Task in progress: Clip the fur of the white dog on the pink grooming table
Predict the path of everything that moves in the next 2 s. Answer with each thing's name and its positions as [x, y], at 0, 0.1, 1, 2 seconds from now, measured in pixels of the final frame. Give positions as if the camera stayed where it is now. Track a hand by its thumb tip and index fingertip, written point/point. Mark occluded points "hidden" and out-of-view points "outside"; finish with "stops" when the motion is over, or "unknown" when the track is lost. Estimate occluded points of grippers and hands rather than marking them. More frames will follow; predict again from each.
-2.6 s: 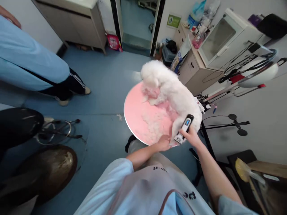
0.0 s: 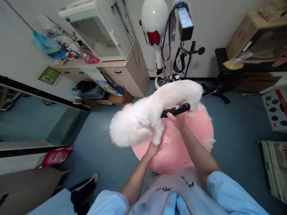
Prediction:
black and silver electric hair clipper: [176, 110] [175, 112] [169, 118] [162, 120]
right hand: [168, 113]/[171, 108] [167, 114]/[168, 111] [162, 117]/[161, 117] [150, 125]/[155, 122]

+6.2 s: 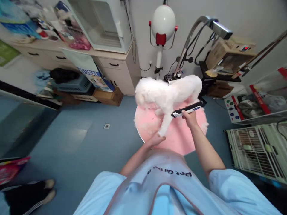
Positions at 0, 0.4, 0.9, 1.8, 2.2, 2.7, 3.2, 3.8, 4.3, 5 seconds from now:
black and silver electric hair clipper: [187, 109] [184, 114] [176, 118] [165, 128] [156, 119] [152, 118] [157, 121] [163, 123] [167, 116] [175, 117]
small fluffy white dog: [169, 94] [169, 95] [172, 96] [186, 97] [188, 98] [189, 98] [188, 99] [185, 94] [183, 93] [179, 92]
left hand: [164, 140]/[164, 137] [161, 143]/[165, 133] [161, 147]/[158, 144] [161, 135]/[151, 139] [161, 134]/[151, 138] [165, 135]/[154, 139] [166, 138]/[157, 140] [171, 139]/[164, 144] [176, 141]/[167, 146] [173, 140]/[165, 147]
right hand: [179, 112]/[180, 112] [178, 117]/[177, 117] [174, 119]/[172, 117] [164, 121]/[163, 120] [158, 116]/[156, 112] [153, 118]/[150, 116] [157, 119]/[154, 118] [163, 121]/[159, 123] [168, 117]/[164, 117] [174, 116]/[172, 118]

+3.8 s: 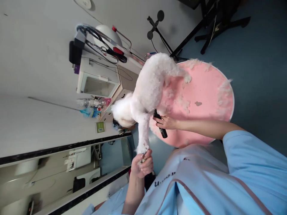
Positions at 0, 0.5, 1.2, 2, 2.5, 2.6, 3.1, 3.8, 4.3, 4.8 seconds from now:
black and silver electric hair clipper: [161, 124] [167, 110] [170, 108] [169, 110] [163, 116] [160, 117] [156, 119] [157, 117] [158, 118] [164, 124]
left hand: [143, 155]/[143, 160] [147, 155]/[146, 160] [148, 154]/[148, 159] [157, 160]/[156, 163] [145, 166]/[147, 167] [144, 165]/[146, 167] [144, 162]/[146, 164] [149, 167]/[150, 169] [153, 163]/[153, 165] [164, 158]/[162, 157]
right hand: [158, 123]/[157, 125] [167, 111]/[164, 113] [169, 109]/[168, 112] [161, 113]/[163, 109] [161, 111]/[165, 116] [160, 112]/[162, 117] [155, 114]/[156, 117] [157, 111]/[158, 116] [155, 112]/[158, 118] [159, 119]/[162, 122]

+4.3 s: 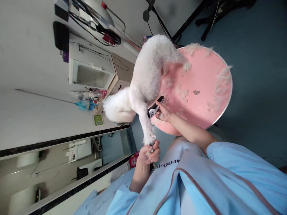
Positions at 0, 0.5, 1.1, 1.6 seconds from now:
black and silver electric hair clipper: [156, 107] [162, 112] [147, 97] [149, 103]
small fluffy white dog: [144, 79] [144, 83] [146, 86] [148, 88]
left hand: [152, 148]/[151, 151] [162, 144]/[160, 144] unknown
right hand: [153, 102]/[156, 107] [157, 108]/[160, 110] [145, 105]/[147, 101] [146, 115]/[150, 109]

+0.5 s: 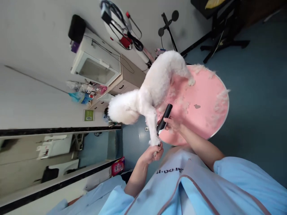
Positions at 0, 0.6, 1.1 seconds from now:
black and silver electric hair clipper: [165, 118] [154, 101] [155, 108]
right hand: [161, 113]/[163, 116] [150, 108]/[153, 105] [149, 118]/[153, 114]

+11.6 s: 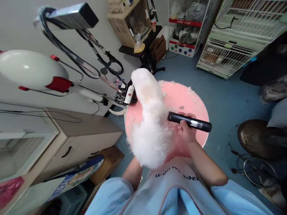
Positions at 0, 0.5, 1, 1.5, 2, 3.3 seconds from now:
black and silver electric hair clipper: [189, 122] [186, 125] [181, 121] [184, 144] [185, 134] [163, 120]
small fluffy white dog: hidden hidden [148, 113] [148, 120] [142, 110] [174, 93]
right hand: [178, 119]/[182, 116] [177, 122]/[179, 120] [169, 123]/[172, 120] [173, 143]/[182, 135] [163, 135]/[174, 124] [151, 124]/[153, 117]

